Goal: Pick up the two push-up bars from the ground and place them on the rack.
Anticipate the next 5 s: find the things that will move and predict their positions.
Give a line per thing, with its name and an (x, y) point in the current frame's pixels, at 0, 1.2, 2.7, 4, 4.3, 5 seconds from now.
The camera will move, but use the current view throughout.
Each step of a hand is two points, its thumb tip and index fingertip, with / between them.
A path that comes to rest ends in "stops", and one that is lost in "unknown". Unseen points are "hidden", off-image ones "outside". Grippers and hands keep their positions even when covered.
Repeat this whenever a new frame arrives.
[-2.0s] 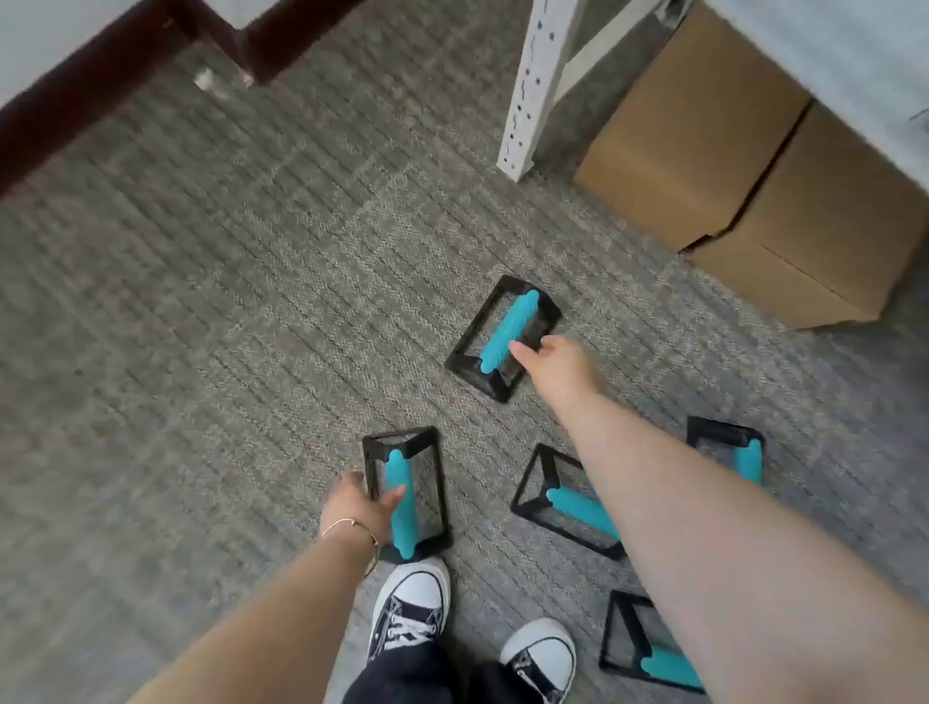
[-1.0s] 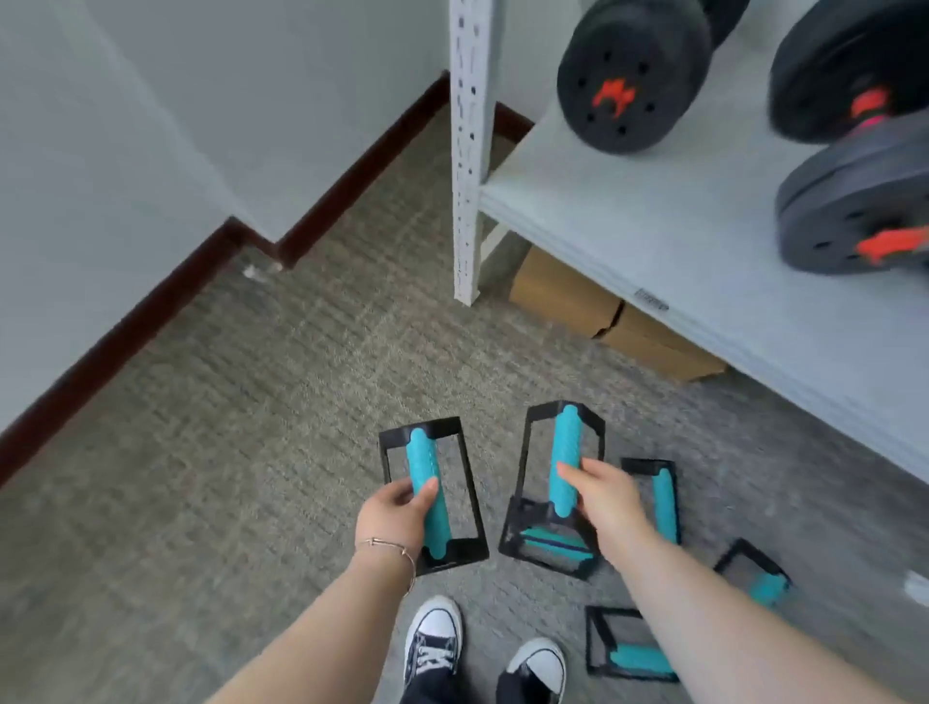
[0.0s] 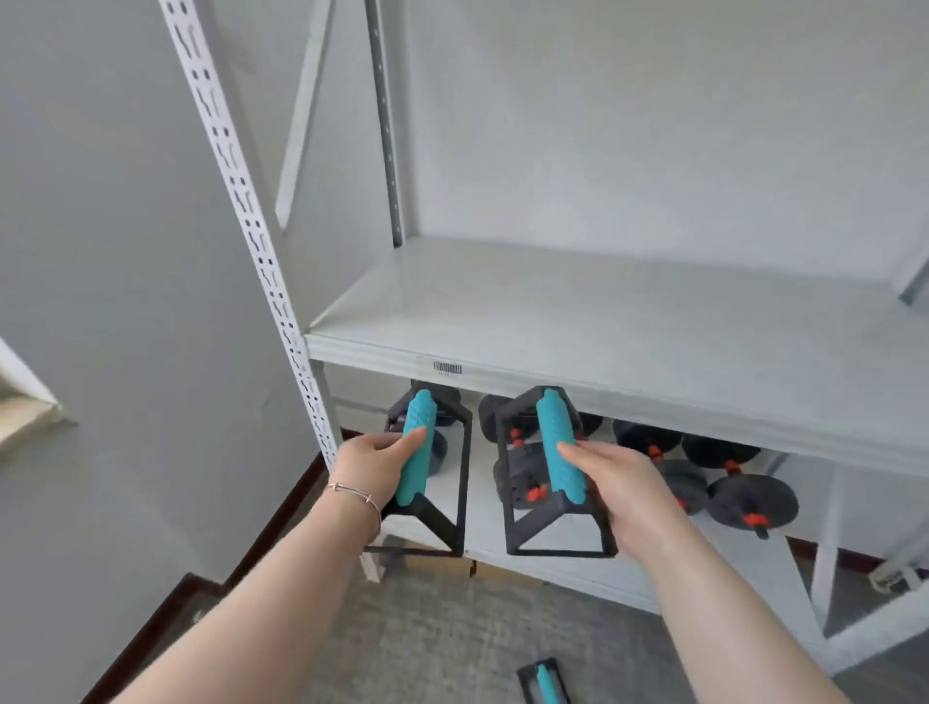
black push-up bar with teal grip: (421, 464) (409, 282) (395, 284) stops
black push-up bar with teal grip: (556, 464) (482, 293) (465, 294) stops
black push-up bar with teal grip: (546, 685) (546, 685) (546, 685) (545, 693) (546, 695) outside
left hand: (427, 425)/(422, 440) (408, 250)/(402, 265) (506, 554)/(492, 509) outside outside (480, 688)/(467, 689)
right hand: (555, 448)/(553, 450) (466, 265)/(468, 274) (563, 587)/(591, 554) outside/(563, 698) outside outside

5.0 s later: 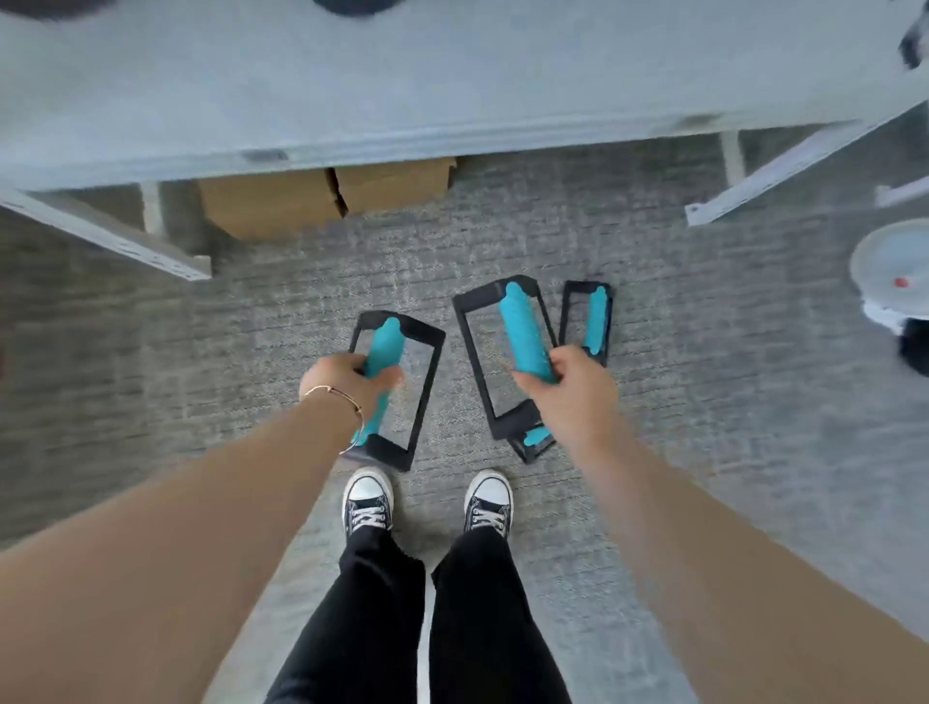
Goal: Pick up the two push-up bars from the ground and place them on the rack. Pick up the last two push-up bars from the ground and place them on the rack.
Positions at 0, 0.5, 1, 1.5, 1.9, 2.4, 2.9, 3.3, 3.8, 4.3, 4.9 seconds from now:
black push-up bar with teal grip: (534, 440) (534, 440) (534, 440) (534, 440) (534, 440) (534, 440) (534, 440) (534, 440) (534, 440) (534, 440) (543, 414)

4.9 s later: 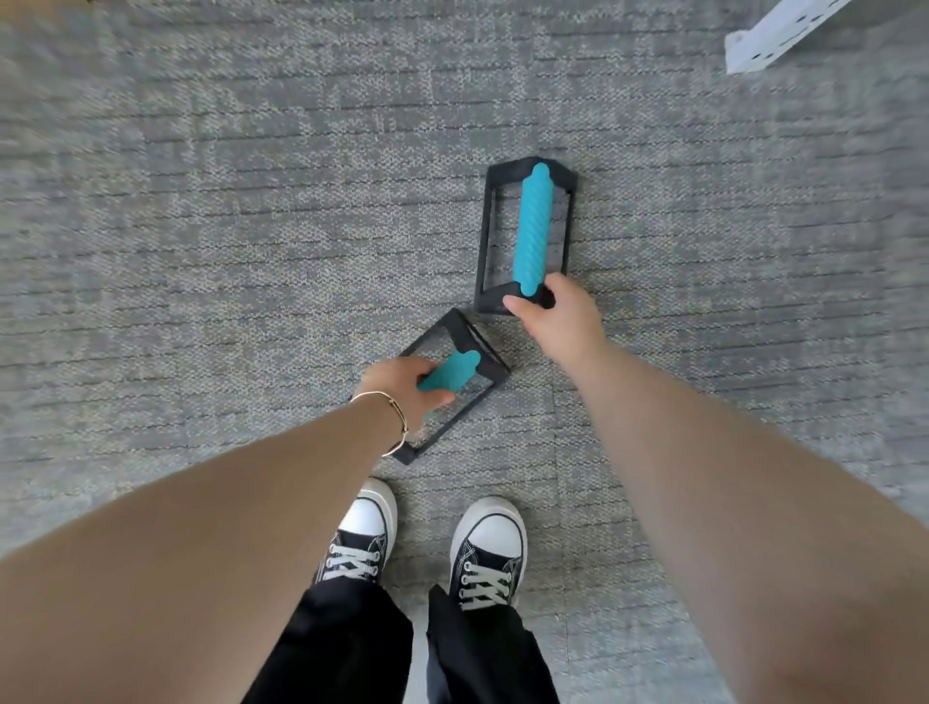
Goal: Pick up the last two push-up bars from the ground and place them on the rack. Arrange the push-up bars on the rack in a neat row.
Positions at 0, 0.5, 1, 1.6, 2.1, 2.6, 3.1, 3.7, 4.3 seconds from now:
black push-up bar with teal grip: (438, 383) (321, 399) hidden hidden hidden hidden hidden hidden hidden
black push-up bar with teal grip: (528, 234) outside hidden hidden hidden hidden hidden hidden hidden
left hand: (451, 391)/(441, 381) (356, 382)/(329, 354) unknown
right hand: (505, 298)/(528, 302) (700, 289)/(713, 301) unknown

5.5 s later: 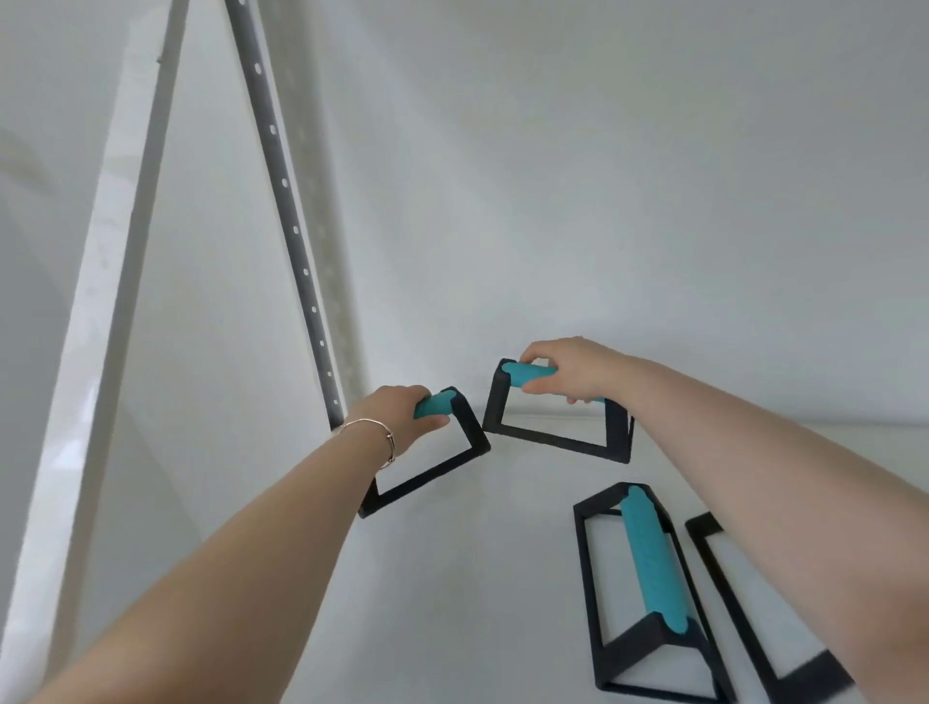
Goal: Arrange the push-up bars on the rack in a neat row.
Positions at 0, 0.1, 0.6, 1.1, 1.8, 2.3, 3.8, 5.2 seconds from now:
black push-up bar with teal grip: (559, 405) (565, 405) (555, 429) stops
black push-up bar with teal grip: (650, 584) (650, 584) (650, 584) (650, 584) (650, 584) (650, 584) (650, 584) (416, 514)
black push-up bar with teal grip: (769, 617) (769, 617) (769, 617) (769, 617) (769, 617) (769, 617) (769, 617) (615, 530)
left hand: (445, 412)/(425, 411) (448, 409)/(430, 413) (446, 416)/(452, 407) (459, 408)/(459, 398) (458, 406)/(457, 397) (458, 406)/(458, 398) (671, 494)/(600, 434) (460, 488)/(447, 474)
right hand: (523, 385)/(521, 370) (533, 392)/(524, 376) (532, 415)/(521, 400) (520, 415)/(518, 402) (519, 411)/(517, 397) (520, 412)/(517, 399) (729, 488)/(782, 457) (556, 514)/(553, 478)

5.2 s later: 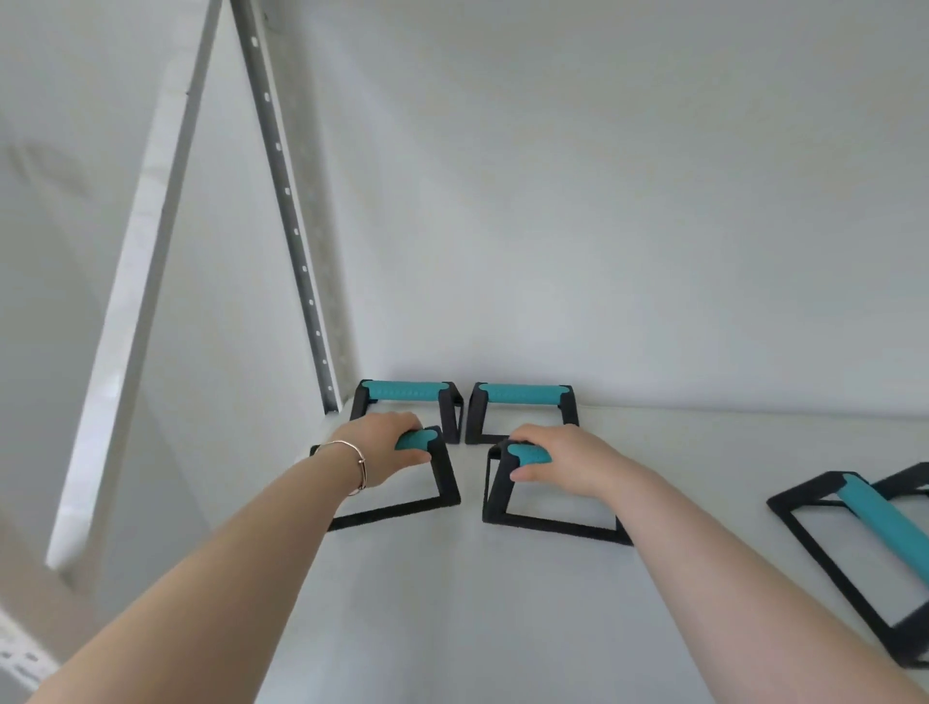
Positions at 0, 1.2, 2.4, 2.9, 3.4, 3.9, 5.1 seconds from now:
black push-up bar with teal grip: (559, 485) (526, 469) stops
black push-up bar with teal grip: (909, 491) (909, 491) (909, 491) (909, 491) (909, 491) (909, 491) outside
left hand: (427, 450)/(418, 439) (427, 447)/(425, 432) (429, 444)/(426, 433) (428, 445)/(425, 435) (467, 419)/(446, 373) (730, 450)/(681, 395) (887, 508)/(831, 490)
right hand: (509, 471)/(510, 445) (485, 455)/(499, 444) (480, 451)/(493, 442) (479, 449)/(492, 439) (528, 426)/(544, 391) (800, 442)/(838, 402) (915, 494)/outside

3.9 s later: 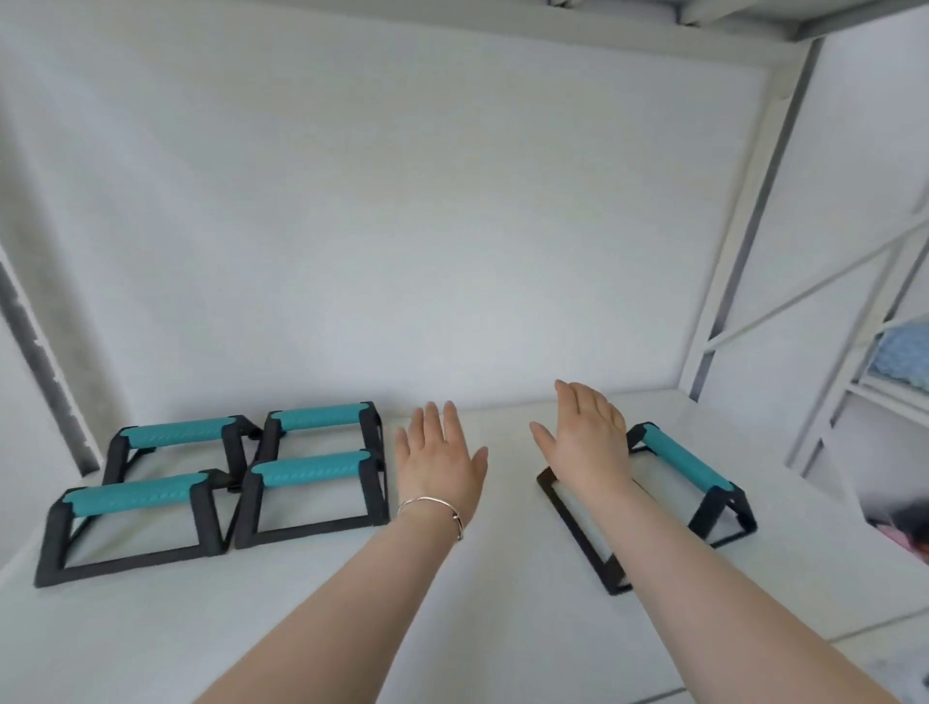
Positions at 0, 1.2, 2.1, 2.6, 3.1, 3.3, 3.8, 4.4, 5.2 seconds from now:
black push-up bar with teal grip: (598, 530) (590, 504) (163, 641) (62, 648) (58, 645) (58, 644) (54, 640) (64, 635) (69, 631)
black push-up bar with teal grip: (688, 476) (664, 484) (405, 577) (304, 590) (299, 593) (298, 593) (292, 588) stops
left hand: (481, 441)/(443, 397) (602, 466)/(571, 460) (217, 602)/(227, 573) (113, 611)/(141, 580) (136, 602)/(146, 564) (137, 601)/(147, 564) (133, 599)/(147, 560) (140, 595)/(153, 557) (143, 593)/(156, 555)
right hand: (538, 424)/(563, 386) (632, 450)/(654, 443) (325, 578)/(340, 534) (225, 597)/(252, 547) (227, 586)/(258, 551) (225, 586)/(256, 547) stops

